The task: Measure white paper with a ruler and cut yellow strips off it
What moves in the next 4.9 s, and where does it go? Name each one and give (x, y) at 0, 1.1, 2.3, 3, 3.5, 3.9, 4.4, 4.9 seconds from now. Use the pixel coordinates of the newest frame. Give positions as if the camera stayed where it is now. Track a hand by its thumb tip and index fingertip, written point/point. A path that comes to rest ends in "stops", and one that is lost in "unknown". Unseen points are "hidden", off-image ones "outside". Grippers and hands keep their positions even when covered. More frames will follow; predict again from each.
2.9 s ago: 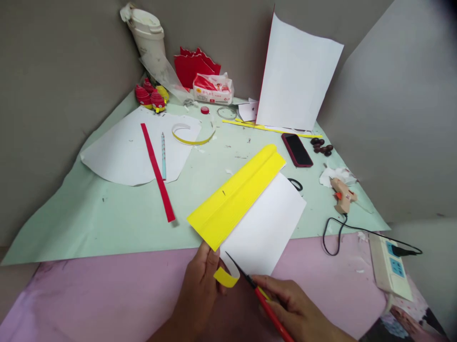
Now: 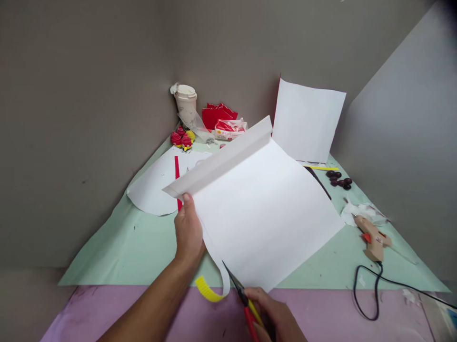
right hand: (245, 325)/(236, 302) (244, 323)/(231, 304) (238, 319)/(232, 309) (241, 321)/(229, 304) (236, 322)/(236, 313) (238, 319)/(238, 317) (236, 315)/(233, 307) (240, 317)/(231, 302)

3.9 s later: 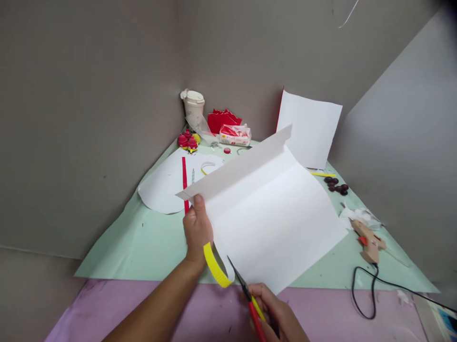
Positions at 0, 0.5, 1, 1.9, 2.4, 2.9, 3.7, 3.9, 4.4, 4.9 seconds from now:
red-handled scissors: (251, 302) (247, 298) (248, 298) (248, 299) (248, 297) (247, 295) (247, 297) (247, 298) (245, 295) (245, 294)
right hand: (246, 310)/(244, 311) (244, 307)/(239, 302) (247, 310)/(236, 298) (245, 309)/(239, 304) (246, 304)/(236, 301) (247, 302)/(234, 296) (247, 305)/(235, 296) (244, 305)/(238, 304) (244, 299)/(234, 294) (244, 300)/(232, 288)

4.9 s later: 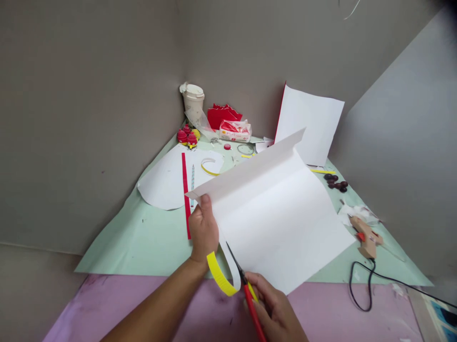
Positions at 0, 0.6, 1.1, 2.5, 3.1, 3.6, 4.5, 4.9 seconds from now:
white and yellow paper sheet: (274, 215) (274, 216) (273, 216) (276, 220) (278, 221) (277, 222) (279, 223) (280, 224)
left hand: (206, 194)/(215, 195) (206, 194)/(218, 198) (207, 194)/(219, 203) (211, 196)/(222, 209) (214, 196)/(223, 208) (213, 197)/(224, 211) (215, 198)/(227, 211) (218, 199)/(228, 212)
right hand: (245, 294)/(233, 282) (247, 296)/(234, 280) (244, 293)/(234, 288) (243, 288)/(233, 286) (246, 290)/(232, 280) (243, 288)/(234, 288) (244, 286)/(233, 282) (242, 283)/(233, 285)

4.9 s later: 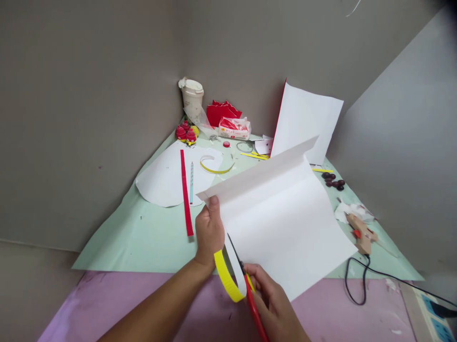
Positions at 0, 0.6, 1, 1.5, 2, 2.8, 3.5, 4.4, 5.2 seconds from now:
white and yellow paper sheet: (280, 221) (281, 223) (266, 221) (271, 218) (276, 221) (277, 221) (277, 221) (278, 220) (271, 221)
right hand: (242, 279)/(233, 281) (243, 281)/(232, 275) (243, 282)/(233, 275) (244, 280)/(234, 280) (244, 281)/(233, 277) (242, 280)/(235, 280) (246, 282)/(233, 274) (245, 278)/(234, 275) (247, 282)/(235, 271)

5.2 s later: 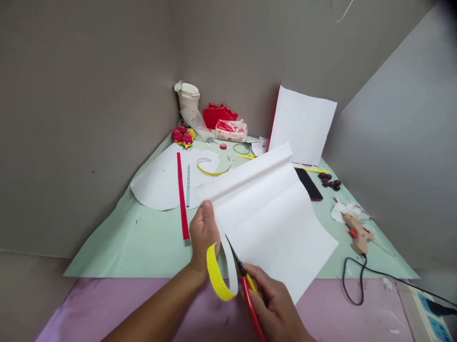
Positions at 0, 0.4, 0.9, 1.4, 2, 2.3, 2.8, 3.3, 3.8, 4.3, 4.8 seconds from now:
white and yellow paper sheet: (266, 223) (275, 222) (273, 222) (274, 224) (275, 225) (275, 225) (273, 226) (275, 228) (274, 228) (278, 232) (279, 236)
red-handled scissors: (246, 283) (245, 284) (245, 282) (245, 284) (245, 283) (245, 283) (244, 282) (244, 281) (242, 276) (247, 275) (249, 273)
left hand: (212, 201)/(222, 214) (209, 198)/(218, 209) (211, 202)/(220, 204) (211, 201)/(221, 207) (210, 202)/(222, 205) (214, 202)/(223, 202) (217, 202)/(223, 211) (217, 203)/(225, 209) (213, 201)/(218, 217) (215, 201)/(220, 220) (220, 203)/(221, 223)
right hand: (244, 286)/(231, 274) (239, 288)/(232, 279) (241, 286)/(232, 279) (243, 286)/(230, 276) (239, 289)/(232, 276) (243, 288)/(231, 272) (239, 290)/(232, 275) (239, 281)/(233, 276) (238, 277)/(230, 270) (242, 277)/(231, 273) (246, 278)/(238, 278)

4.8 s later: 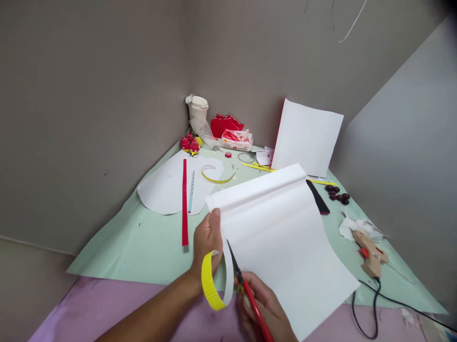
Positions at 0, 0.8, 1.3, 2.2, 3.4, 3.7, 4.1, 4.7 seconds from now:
left hand: (220, 209)/(221, 230) (218, 209)/(218, 230) (217, 209)/(222, 228) (222, 213)/(227, 221) (222, 213)/(228, 226) (224, 214)/(230, 224) (225, 214)/(230, 226) (218, 209)/(217, 225)
right hand: (243, 292)/(235, 290) (238, 291)/(230, 290) (237, 288)/(227, 280) (239, 288)/(228, 285) (238, 289)/(228, 282) (240, 288)/(229, 285) (237, 290)/(228, 280) (234, 293)/(228, 288)

